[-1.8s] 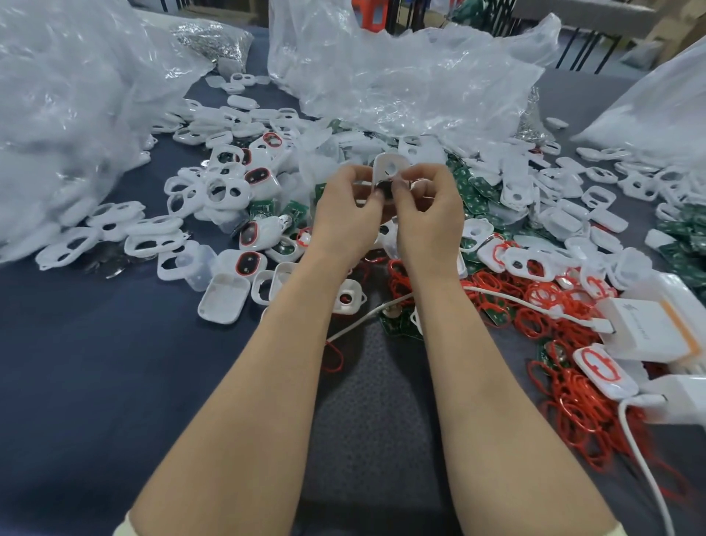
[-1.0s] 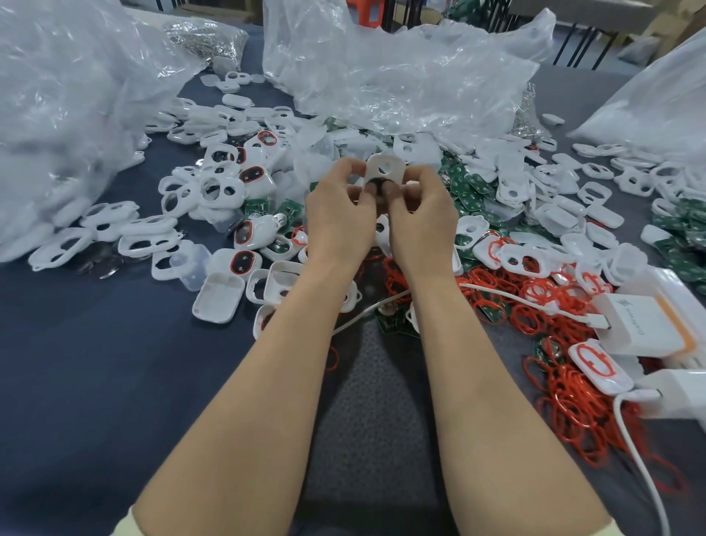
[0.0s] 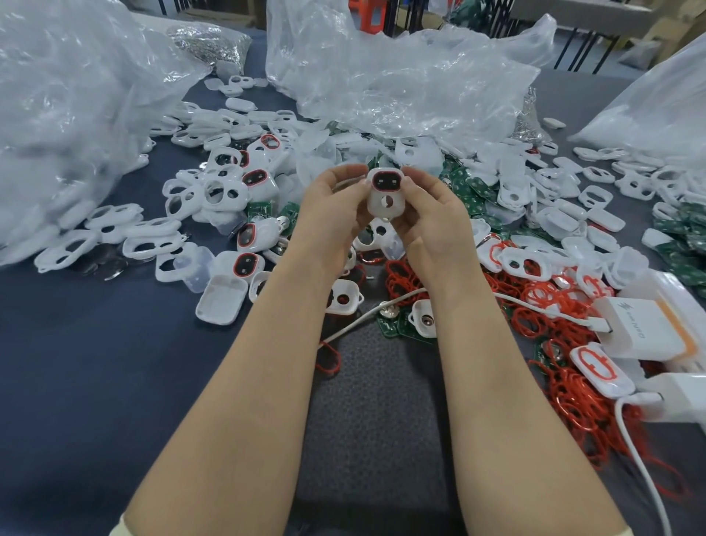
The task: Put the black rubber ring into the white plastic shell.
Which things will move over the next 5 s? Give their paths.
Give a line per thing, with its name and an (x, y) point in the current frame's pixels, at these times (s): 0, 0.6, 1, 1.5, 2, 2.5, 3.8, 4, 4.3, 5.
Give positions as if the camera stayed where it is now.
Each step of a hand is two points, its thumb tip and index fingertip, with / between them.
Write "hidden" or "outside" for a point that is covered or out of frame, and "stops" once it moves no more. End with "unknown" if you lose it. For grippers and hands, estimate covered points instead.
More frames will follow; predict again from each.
white plastic shell with red trim: (386, 193) (376, 202) (384, 198) (387, 192) (383, 192) (389, 193) (390, 192) (395, 191) (390, 175) (386, 208)
black oval insert: (386, 180) (376, 192) (384, 183) (385, 180) (381, 180) (388, 181) (389, 179) (396, 178) (389, 177) (377, 190)
left hand: (369, 183)/(369, 171) (368, 185)/(372, 178) (377, 184)/(375, 186) (374, 177)/(372, 175) (371, 170)/(366, 172) (376, 180)/(375, 178) (380, 176)/(379, 169) (385, 173)/(388, 173) (375, 164)/(383, 177) (371, 198)/(377, 187)
right hand: (399, 183)/(398, 173) (386, 179)/(374, 183) (400, 198)/(391, 181) (404, 185)/(407, 183) (400, 173)/(392, 181) (396, 185)/(400, 180) (399, 177)/(393, 175) (405, 177)/(392, 175) (399, 174)/(395, 172) (393, 195)/(385, 189)

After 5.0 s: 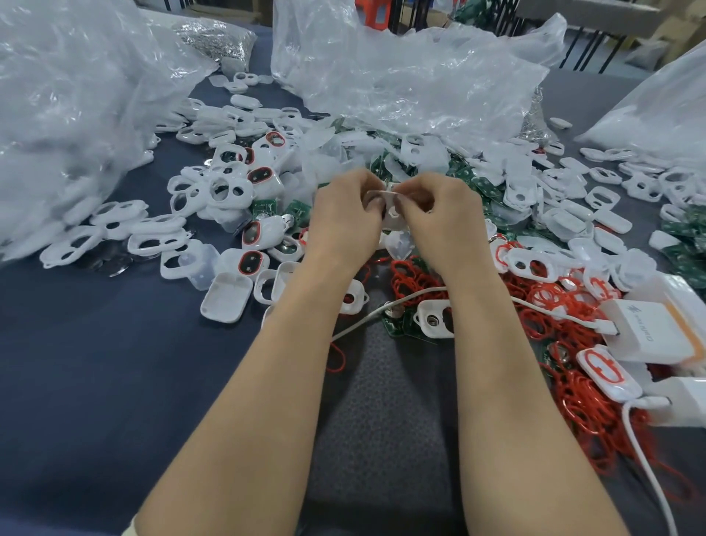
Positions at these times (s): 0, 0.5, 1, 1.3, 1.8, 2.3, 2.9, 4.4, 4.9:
white plastic shell with red trim: (392, 207) (374, 199) (375, 198) (366, 127) (370, 64) (380, 91) (370, 67) (354, 177) (366, 186)
black oval insert: (383, 189) (375, 198) (375, 194) (362, 116) (365, 54) (377, 85) (365, 59) (350, 170) (362, 180)
handful of small white round buttons: hidden hidden hidden hidden hidden hidden (421, 6) (387, 269) (387, 269)
left hand: (377, 196)/(382, 186) (372, 191)/(375, 187) (367, 196)/(371, 190) (356, 120)/(352, 113) (375, 63)/(365, 62) (385, 86)/(376, 90) (371, 71)/(365, 70) (346, 175)/(343, 170) (359, 186)/(358, 175)
right hand: (399, 194)/(391, 188) (389, 195)/(392, 203) (390, 193)/(393, 195) (428, 89)/(415, 70) (431, 116)/(434, 120) (419, 99)/(435, 106) (413, 15)/(420, 30) (415, 191)/(398, 167) (387, 256)/(382, 255)

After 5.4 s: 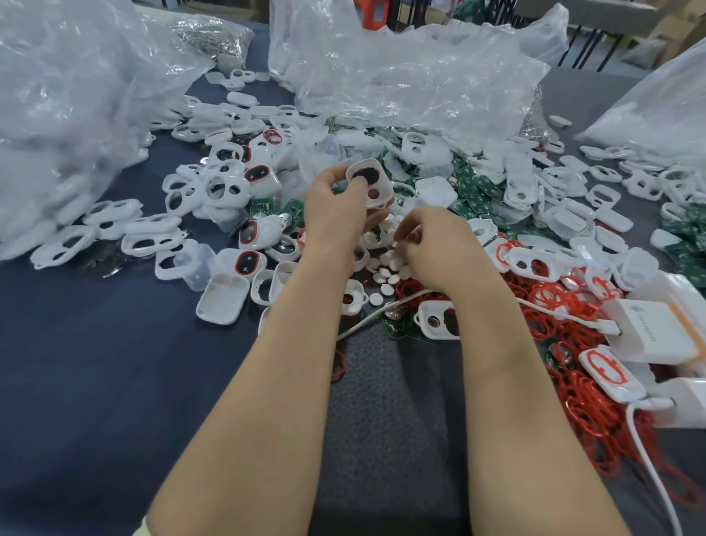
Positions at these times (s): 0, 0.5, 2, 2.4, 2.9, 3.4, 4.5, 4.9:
white plastic shell with red trim: (370, 183) (370, 185) (385, 180) (396, 181) (404, 183) (403, 184) (393, 187) (306, 128)
black oval insert: (366, 176) (367, 179) (380, 175) (395, 176) (402, 177) (402, 180) (392, 181) (302, 121)
left hand: (359, 180)/(360, 168) (355, 183)/(358, 174) (387, 191)/(381, 170) (402, 195)/(397, 170) (402, 194)/(397, 168) (400, 199)/(399, 184) (392, 198)/(386, 181) (313, 144)/(297, 128)
right hand: (405, 239)/(393, 237) (393, 265)/(390, 263) (406, 189)/(406, 185) (406, 189)/(407, 188) (408, 195)/(411, 189) (403, 196)/(408, 192) (401, 194)/(405, 192) (312, 225)/(309, 224)

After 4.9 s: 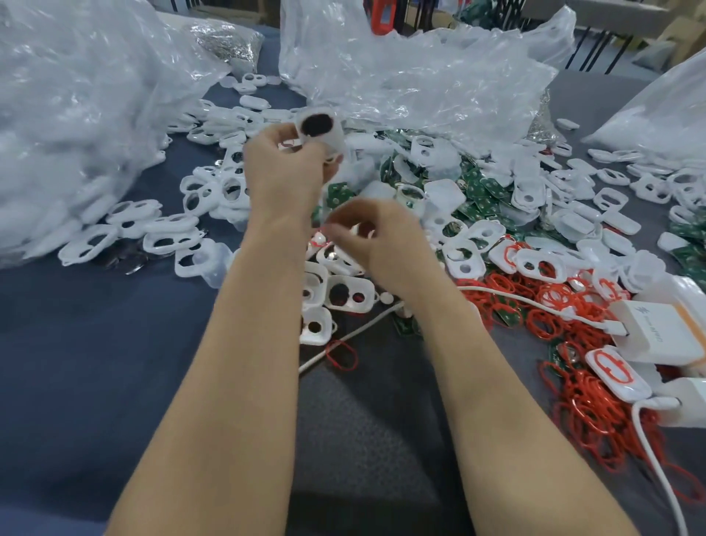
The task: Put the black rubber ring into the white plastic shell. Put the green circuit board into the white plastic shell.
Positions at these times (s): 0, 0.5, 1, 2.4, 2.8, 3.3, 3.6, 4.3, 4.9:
white plastic shell with red trim: (320, 132) (245, 125) (375, 162) (409, 200) (408, 200) (410, 198) (406, 197) (281, 143) (407, 194)
black oval insert: (317, 125) (241, 118) (373, 155) hidden hidden (408, 192) (404, 190) (275, 138) (407, 185)
translucent plastic insert: (216, 263) (316, 228) (414, 194) (410, 189) (410, 196) (411, 197) (407, 196) (280, 142) (407, 192)
green circuit board: (308, 213) (308, 213) (308, 213) (308, 213) (308, 213) (308, 213) (308, 213) (371, 205) (432, 197)
left hand: (326, 147)/(311, 132) (254, 137)/(250, 126) (373, 164)/(371, 162) (377, 176)/(406, 186) (400, 188)/(412, 191) (408, 203)/(411, 187) (404, 192)/(408, 183) (278, 139)/(271, 136) (408, 193)/(410, 192)
right hand: (325, 225)/(322, 224) (233, 247)/(225, 243) (423, 185)/(419, 182) (421, 182)/(425, 184) (427, 185)/(426, 189) (422, 187)/(422, 190) (418, 181)/(418, 188) (306, 206)/(312, 196) (428, 197)/(428, 197)

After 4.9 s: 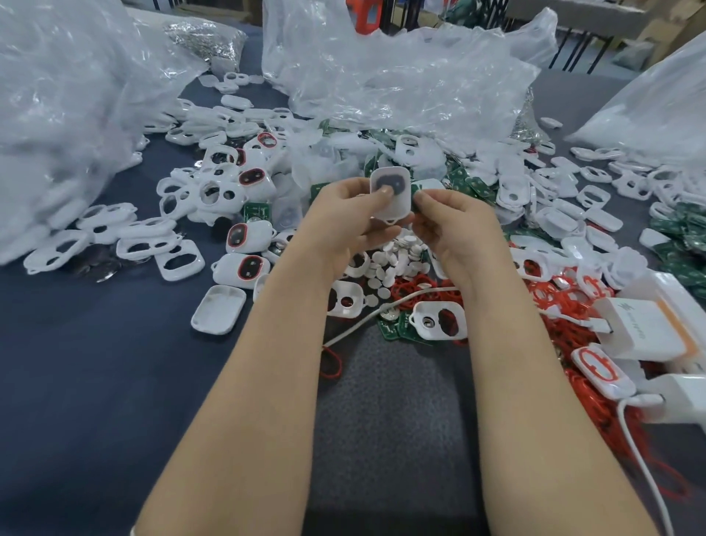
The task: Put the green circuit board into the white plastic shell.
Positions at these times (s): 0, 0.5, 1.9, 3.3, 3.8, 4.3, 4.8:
white plastic shell with red trim: (390, 193) (381, 182) (390, 207) (398, 215) (398, 213) (395, 202) (398, 201)
black oval insert: (390, 185) (380, 173) (386, 198) hidden hidden hidden hidden
translucent plastic insert: (390, 192) (381, 181) (388, 207) hidden hidden hidden hidden
green circuit board: (416, 197) hidden (410, 193) (403, 210) (401, 210) (395, 197) (398, 195)
left hand: (392, 192)/(394, 192) (382, 182)/(387, 183) (375, 184)/(399, 195) (386, 196)/(403, 202) (386, 195)/(403, 200) (397, 205)/(401, 193) (397, 202)/(404, 188)
right hand: (412, 197)/(412, 197) (430, 187)/(423, 185) (426, 179)/(421, 170) (414, 191)/(406, 189) (409, 190)/(401, 187) (402, 194)/(396, 199) (406, 192)/(398, 195)

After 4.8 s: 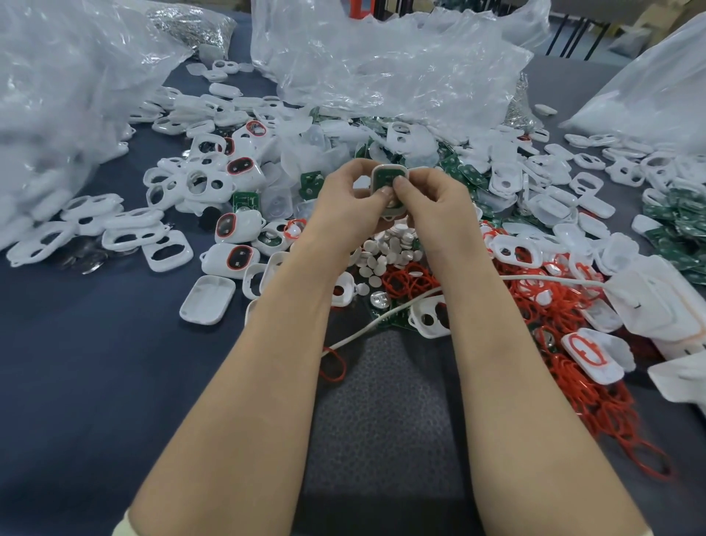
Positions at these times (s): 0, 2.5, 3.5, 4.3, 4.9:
white plastic back cover: (207, 300) (380, 146) (384, 181) (430, 144) hidden
left hand: (388, 189)/(394, 175) (378, 188)/(376, 178) (368, 181)/(379, 167) (360, 163)/(376, 168) (359, 173)/(371, 173)
right hand: (397, 179)/(390, 183) (395, 126)/(383, 126) (402, 174)/(401, 175) (436, 142)/(440, 139) (428, 178)/(436, 159)

